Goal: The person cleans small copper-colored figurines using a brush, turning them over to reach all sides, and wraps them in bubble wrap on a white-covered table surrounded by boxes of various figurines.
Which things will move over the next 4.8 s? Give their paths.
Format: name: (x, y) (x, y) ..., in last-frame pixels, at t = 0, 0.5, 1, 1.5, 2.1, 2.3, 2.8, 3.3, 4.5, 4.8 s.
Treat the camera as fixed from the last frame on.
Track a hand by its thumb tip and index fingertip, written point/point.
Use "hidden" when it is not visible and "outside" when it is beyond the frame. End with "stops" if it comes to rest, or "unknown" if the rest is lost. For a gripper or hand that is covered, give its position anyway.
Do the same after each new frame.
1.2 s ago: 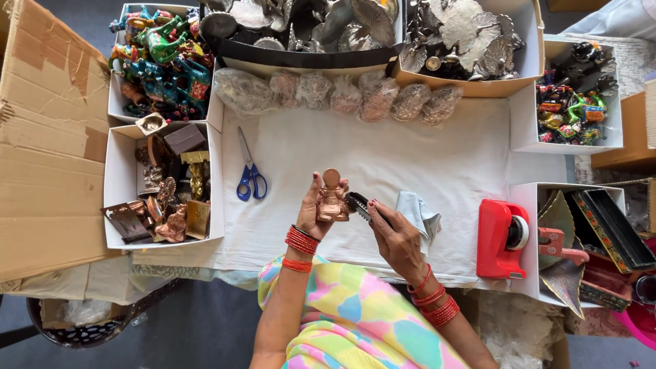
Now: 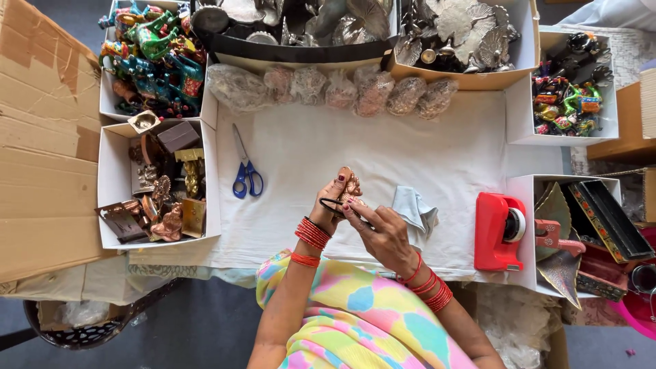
copper-colored figurine: (347, 191) (341, 191) (340, 190) (339, 194) (340, 188) (356, 198) (351, 201) (350, 200) (343, 193) (351, 205)
small black brush: (339, 208) (345, 211) (354, 215) (360, 212) (360, 202) (368, 185) (361, 191) (359, 186) (350, 206) (353, 181)
left hand: (338, 174)/(354, 180) (330, 173)/(347, 176) (328, 173)/(346, 174) (329, 173)/(348, 177) (328, 170)/(349, 170) (340, 172)/(366, 169) (337, 172)/(360, 165) (338, 169)/(362, 164) (328, 173)/(354, 168) (339, 179)/(360, 184)
right hand: (361, 223)/(348, 208) (361, 225)/(352, 211) (365, 225)/(359, 211) (369, 225)/(368, 206) (367, 218)/(369, 196) (370, 204)/(374, 182) (364, 210)/(365, 189) (365, 207)/(365, 185) (357, 222)/(361, 198) (360, 199)/(363, 175)

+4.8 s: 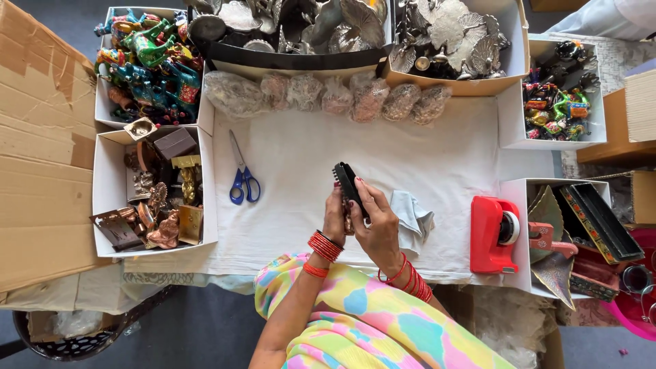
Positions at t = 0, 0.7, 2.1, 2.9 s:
copper-colored figurine: (345, 210) (337, 200) (332, 202) (347, 210)
small black brush: (348, 187) (351, 211) (350, 202) (356, 182)
left hand: (333, 184)/(354, 188) (322, 178)/(344, 175) (320, 178)/(342, 175) (343, 183)/(363, 184)
right hand: (355, 204)/(358, 180) (356, 226)/(356, 203) (353, 217)/(357, 195) (364, 204)/(365, 180)

